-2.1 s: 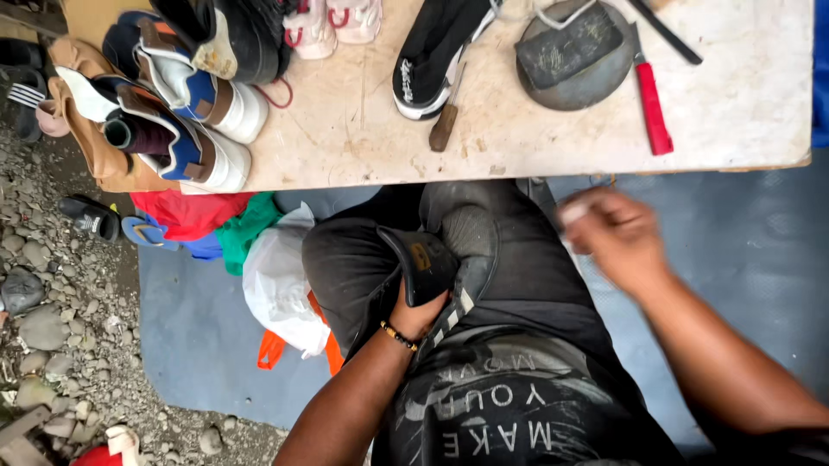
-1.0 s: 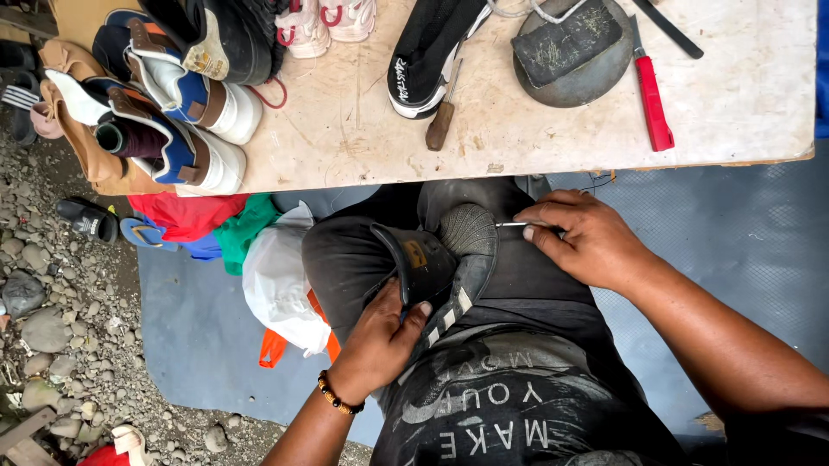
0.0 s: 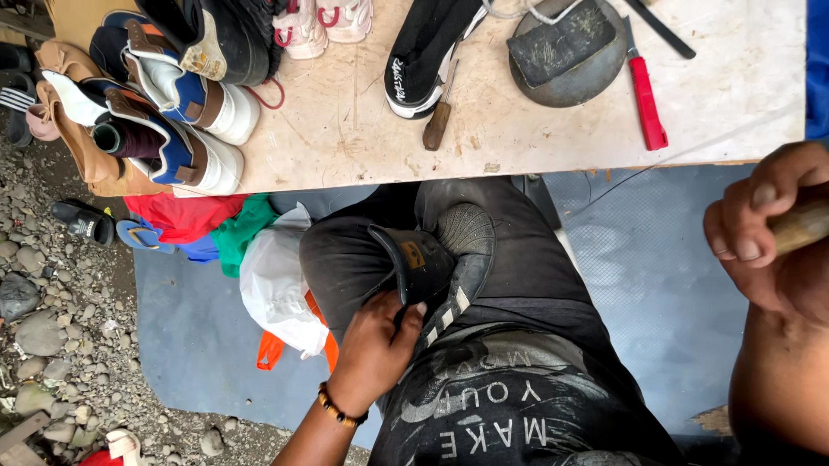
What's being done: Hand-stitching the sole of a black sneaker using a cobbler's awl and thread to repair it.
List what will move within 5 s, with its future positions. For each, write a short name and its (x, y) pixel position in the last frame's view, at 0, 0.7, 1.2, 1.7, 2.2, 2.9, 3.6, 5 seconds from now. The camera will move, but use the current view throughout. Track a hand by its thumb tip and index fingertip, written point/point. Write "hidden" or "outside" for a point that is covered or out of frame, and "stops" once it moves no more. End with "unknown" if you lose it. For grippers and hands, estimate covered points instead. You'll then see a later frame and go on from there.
black sneaker with white stripes: (446, 269) (448, 267) (449, 264) (445, 265) (447, 264) (418, 300) (415, 285) (464, 264)
wooden-handled stitching awl: (797, 225) (519, 221) (519, 218) (511, 222) (535, 225) (536, 267) (535, 258) (548, 223)
thin black thread: (622, 183) (595, 185) (599, 184) hidden hidden hidden (579, 197) hidden
left hand: (419, 306)/(416, 318) (435, 301)/(435, 275) (438, 298)/(437, 273) (403, 319)/(379, 351) (431, 309)/(437, 293) (446, 322)/(445, 283) (449, 310)/(456, 280) (514, 242)/(501, 234)
right hand: outside/(772, 203) (484, 233)/(511, 208) (482, 239)/(521, 227) (479, 236)/(522, 235) (508, 241)/(507, 218) (496, 281)/(487, 246) (493, 261)/(489, 236) (518, 233)/(523, 237)

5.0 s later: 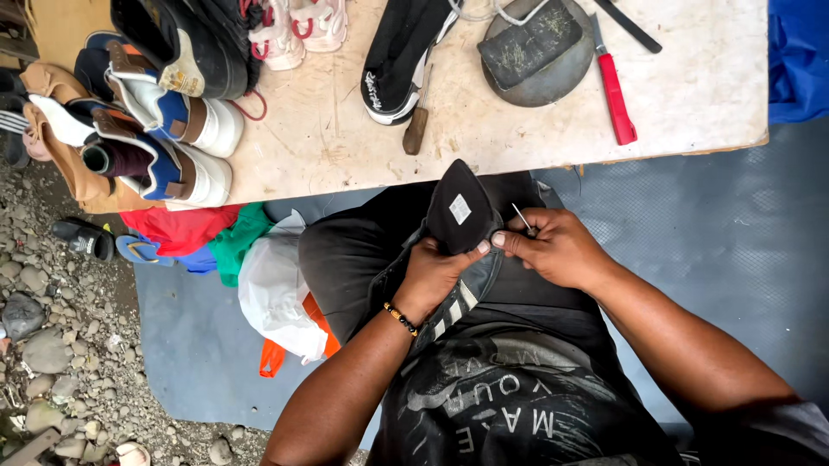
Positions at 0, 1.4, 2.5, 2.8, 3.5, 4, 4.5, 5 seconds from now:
black sneaker with white stripes: (448, 269) (468, 260) (463, 262) (462, 261) (466, 262) (470, 256) (463, 266) (466, 262)
wooden-handled stitching awl: (527, 225) (587, 248) (537, 230) (536, 230) (531, 227) (531, 227) (527, 230) (522, 233)
left hand: (495, 245)/(484, 238) (497, 230)/(487, 225) (490, 236)/(479, 224) (491, 238)/(480, 224) (499, 243)/(487, 225) (507, 251)/(501, 244) (488, 267)/(486, 256) (499, 264)/(490, 257)
right hand: (498, 237)/(504, 240) (586, 260)/(574, 234) (538, 234)/(511, 214) (540, 235)/(511, 215) (540, 233)/(516, 216) (539, 235)/(523, 225) (531, 235)/(536, 239) (517, 237)/(524, 235)

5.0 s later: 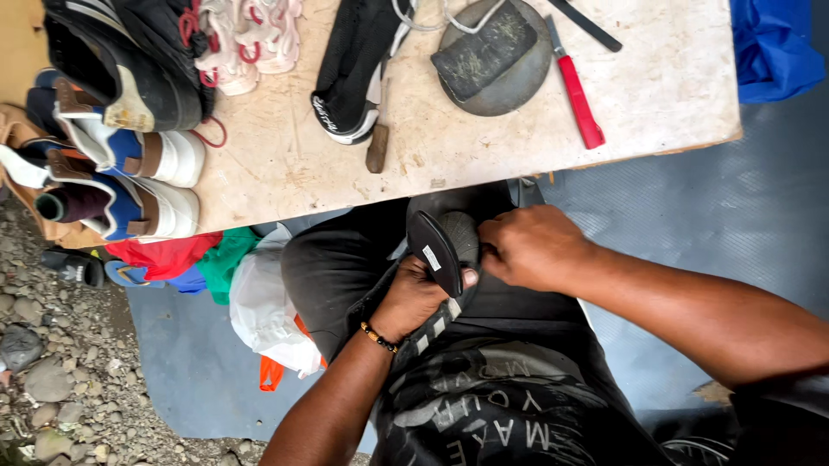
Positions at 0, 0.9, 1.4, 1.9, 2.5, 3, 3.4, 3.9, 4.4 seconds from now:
black sneaker with white stripes: (437, 278) (420, 298) (432, 278) (427, 276) (428, 277) (417, 295) (415, 294) (416, 296) (425, 291)
wooden-handled stitching awl: (490, 246) (492, 244) (487, 244) (514, 237) (577, 244) (500, 244) (511, 232) (514, 241) hidden
thin black thread: hidden hidden hidden hidden (533, 223) (466, 288) (557, 189) (558, 190) (603, 197)
left hand: (470, 277)/(460, 270) (351, 359)/(357, 357) (450, 275)/(456, 283) (446, 278)/(456, 278) (444, 282)/(457, 270) (331, 375)/(361, 336) (362, 353)/(363, 328) (353, 350)/(361, 348) (398, 347)/(393, 345)
right hand: (484, 251)/(491, 247) (493, 249)/(492, 238) (483, 247)/(496, 244) (487, 246)/(531, 236) (562, 218)/(553, 230) (465, 261)/(496, 251) (513, 238)/(501, 222) (520, 247)/(506, 233) unknown

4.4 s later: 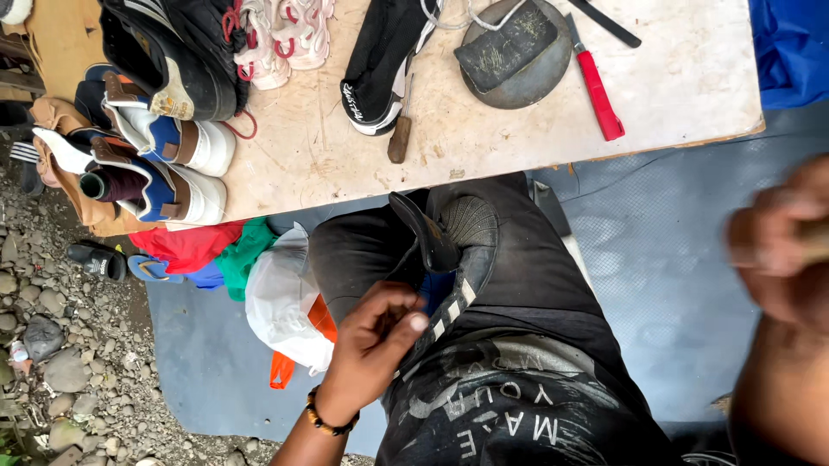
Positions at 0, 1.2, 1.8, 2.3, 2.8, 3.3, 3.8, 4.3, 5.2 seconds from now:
black sneaker with white stripes: (447, 269) (440, 271) (448, 265) (422, 302) (383, 342) (391, 344) (398, 343) (424, 299) (428, 292)
wooden-handled stitching awl: hidden (508, 226) (548, 220) (558, 279) (513, 315) (499, 302) (508, 305) (548, 257) (566, 276)
thin black thread: (622, 177) (578, 178) (579, 179) hidden hidden hidden hidden hidden hidden
left hand: (420, 321)/(415, 320) (407, 330)/(380, 359) (437, 318)/(434, 308) (417, 371)/(434, 326) (385, 396)/(396, 354) (386, 388)/(399, 346) (401, 391)/(417, 342) (446, 278)/(461, 266) (457, 270)/(462, 270)

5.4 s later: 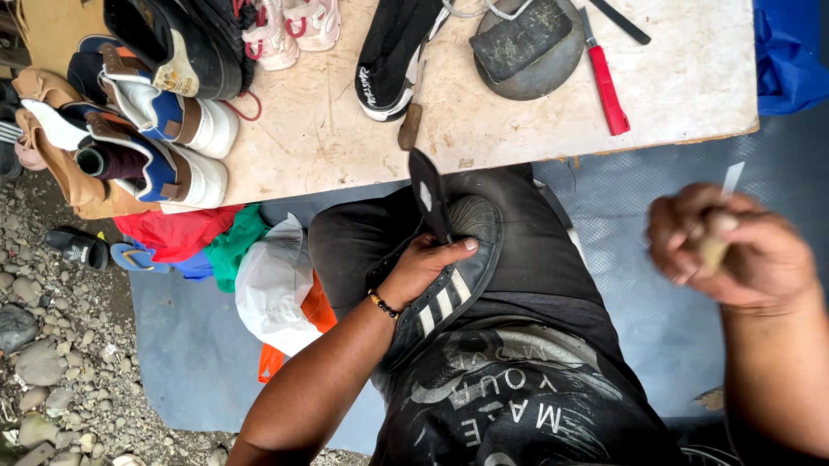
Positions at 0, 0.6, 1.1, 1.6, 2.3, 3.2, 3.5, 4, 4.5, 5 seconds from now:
black sneaker with white stripes: (440, 276) (452, 263) (453, 263) (453, 265) (457, 262) (462, 262) (464, 263) (448, 270) (440, 279) (452, 270)
wooden-handled stitching awl: (716, 233) (539, 234) (538, 239) (535, 241) (522, 235) stops
thin black thread: hidden hidden hidden hidden hidden hidden hidden hidden (589, 180) (619, 172)
left hand: (476, 245)/(475, 249) (490, 235)/(482, 228) (493, 231)/(483, 223) (493, 234)/(483, 221) (496, 238)/(487, 227) (504, 260)/(499, 237) (503, 260)/(499, 234) (488, 257)/(486, 244) (381, 315)/(369, 286) (415, 309)/(427, 299)
right hand: (706, 221)/(678, 224) (525, 240)/(518, 221) (533, 245)/(517, 224) (533, 247)/(515, 225) (528, 246)/(517, 233) (533, 248)/(522, 238) (527, 250)/(529, 247) (518, 242)/(523, 235) (526, 245)/(517, 233) (524, 240)/(528, 237)

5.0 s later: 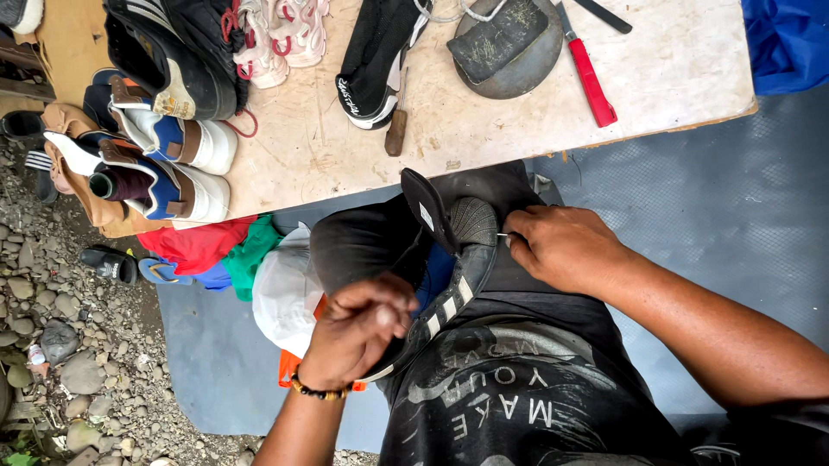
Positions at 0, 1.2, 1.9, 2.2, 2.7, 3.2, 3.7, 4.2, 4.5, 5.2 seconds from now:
black sneaker with white stripes: (443, 272) (448, 266) (447, 270) (429, 282) (433, 279) (437, 269) (448, 261) (451, 260) (453, 260) (447, 265)
wooden-handled stitching awl: (509, 236) (517, 236) (520, 226) (515, 237) (531, 226) (746, 251) (536, 232) (512, 221) (525, 216) (518, 227)
thin black thread: (575, 168) (570, 170) (574, 170) (579, 172) (572, 172) (607, 204) (576, 172) (575, 173) (575, 172) (586, 166)
left hand: (394, 311)/(406, 302) (449, 257)/(459, 249) (442, 277)/(443, 286) (355, 321)/(342, 347) (371, 312)/(352, 339) (379, 327)/(372, 345) (461, 291)/(456, 272) (466, 289)/(464, 270) (466, 286)/(458, 270) (410, 333)/(386, 360)
right hand: (510, 239)/(516, 236) (498, 251)/(517, 241) (483, 253)/(522, 237) (492, 254)/(516, 239) (534, 231)/(521, 219) (733, 247)/(698, 245) (531, 232)/(535, 244) (487, 232)/(517, 230) (493, 232)/(530, 227) (494, 234)/(526, 233)

